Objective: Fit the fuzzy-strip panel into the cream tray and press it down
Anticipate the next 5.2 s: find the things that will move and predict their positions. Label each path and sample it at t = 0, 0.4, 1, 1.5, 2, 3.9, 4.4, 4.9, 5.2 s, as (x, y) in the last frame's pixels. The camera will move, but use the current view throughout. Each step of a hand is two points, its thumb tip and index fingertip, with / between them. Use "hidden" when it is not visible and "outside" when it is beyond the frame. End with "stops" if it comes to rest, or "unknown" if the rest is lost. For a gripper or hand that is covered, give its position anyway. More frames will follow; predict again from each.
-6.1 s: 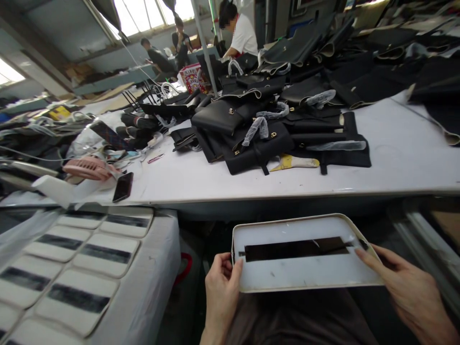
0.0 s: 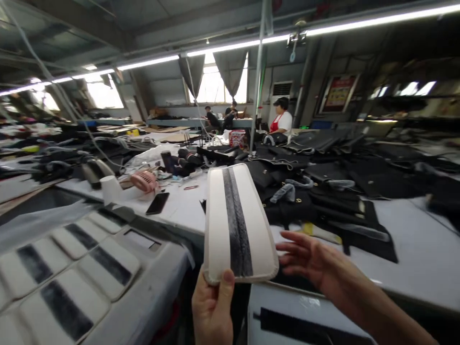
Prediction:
cream tray: (305, 320) (305, 320) (305, 320) (305, 320) (305, 320) hidden hidden outside outside
cream panel with dark fuzzy strip: (237, 222) (284, 240) (311, 260) (333, 279) (331, 284) hidden hidden (335, 327) (323, 336)
left hand: (228, 269)/(225, 259) (262, 328)/(273, 273) (311, 310)/(317, 300) (328, 326)/(330, 299) (332, 319)/(340, 299) unknown
right hand: (315, 244)/(289, 239) (308, 257)/(294, 236) (373, 271)/(313, 260) (348, 269)/(329, 249) (366, 295)/(325, 261) unknown

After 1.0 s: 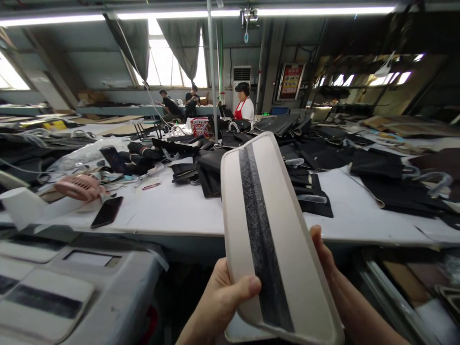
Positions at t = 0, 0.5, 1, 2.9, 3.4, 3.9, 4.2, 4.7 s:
cream tray: (243, 332) (243, 332) (243, 332) hidden hidden (290, 296) (285, 297) (278, 294)
cream panel with dark fuzzy strip: (264, 235) (282, 247) (280, 252) hidden hidden (290, 282) (283, 292) (276, 289)
left hand: (263, 282)/(270, 269) (276, 291)/(281, 264) (279, 283)/(287, 263) unknown
right hand: (310, 231)/(267, 234) (293, 235)/(280, 221) (303, 254)/(275, 233) unknown

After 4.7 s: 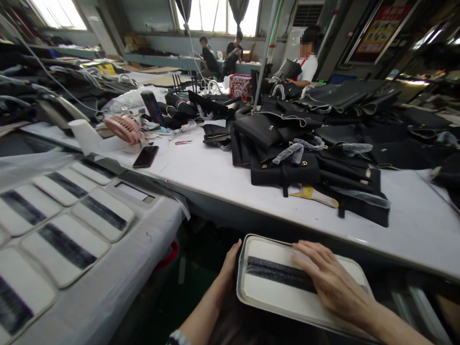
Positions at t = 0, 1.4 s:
cream tray: (303, 286) (314, 287)
cream panel with dark fuzzy strip: (303, 281) (317, 279)
left hand: (242, 240)/(247, 246) (240, 251)/(250, 246)
right hand: (316, 275)/(292, 260) (261, 280)/(256, 250)

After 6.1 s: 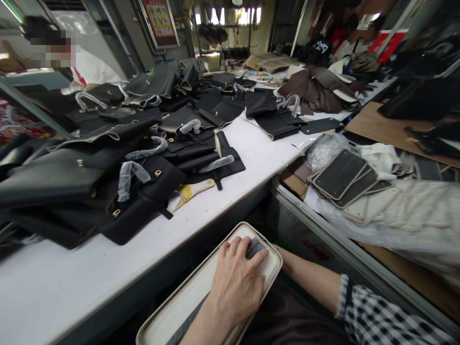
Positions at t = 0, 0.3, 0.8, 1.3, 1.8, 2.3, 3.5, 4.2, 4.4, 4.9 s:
cream panel with dark fuzzy strip: (211, 295) (212, 295) (208, 293) (207, 297) (204, 302) (202, 298) (206, 299) (211, 294) (208, 300) (203, 306)
left hand: (262, 275)/(268, 254) (264, 278)/(271, 260) (266, 274)/(262, 248) (260, 268)/(260, 248) (260, 272)/(259, 251) (258, 273)/(255, 251) (260, 271)/(260, 250) (260, 269)/(257, 247) (259, 271)/(255, 246) (260, 272)/(260, 249)

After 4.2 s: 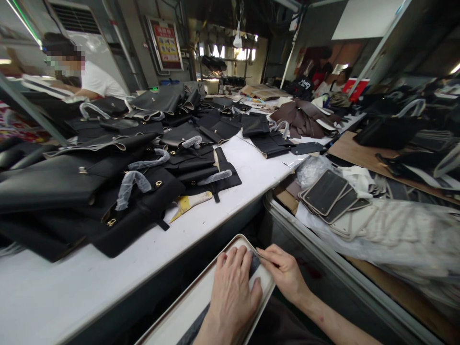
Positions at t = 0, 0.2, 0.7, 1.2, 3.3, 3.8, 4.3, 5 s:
cream tray: (208, 302) (205, 307) (201, 313) (200, 315) (229, 263) (219, 287) (209, 329) outside
cream panel with dark fuzzy strip: (211, 305) (208, 311) (204, 317) (198, 318) (233, 262) (222, 281) (203, 323) outside
left hand: (258, 278)/(255, 257) (257, 280)/(253, 256) (259, 280)/(258, 258) (246, 283)/(247, 265) (217, 257)/(224, 245) (218, 265)/(223, 247) (153, 329)/(160, 307) outside
right hand: (261, 259)/(254, 251) (261, 263)/(252, 259) (257, 267)/(259, 275) (245, 260)/(250, 249) unknown

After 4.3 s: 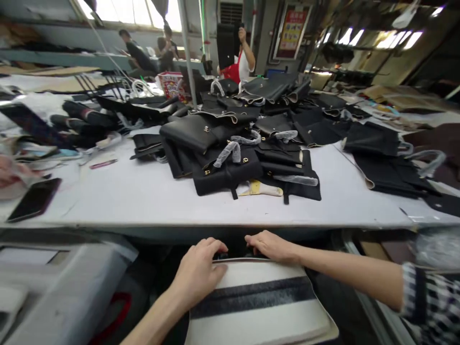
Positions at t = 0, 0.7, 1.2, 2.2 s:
cream tray: (259, 307) (239, 313) (240, 307) (254, 306)
cream panel with dark fuzzy strip: (255, 297) (241, 307) (241, 304) (253, 299)
left hand: (222, 265)/(229, 254) (203, 274)/(210, 267) (199, 259)/(206, 266) (206, 243)/(205, 256)
right hand: (246, 235)/(250, 253) (224, 249)/(233, 263) (209, 256)/(210, 260) (204, 265)/(198, 260)

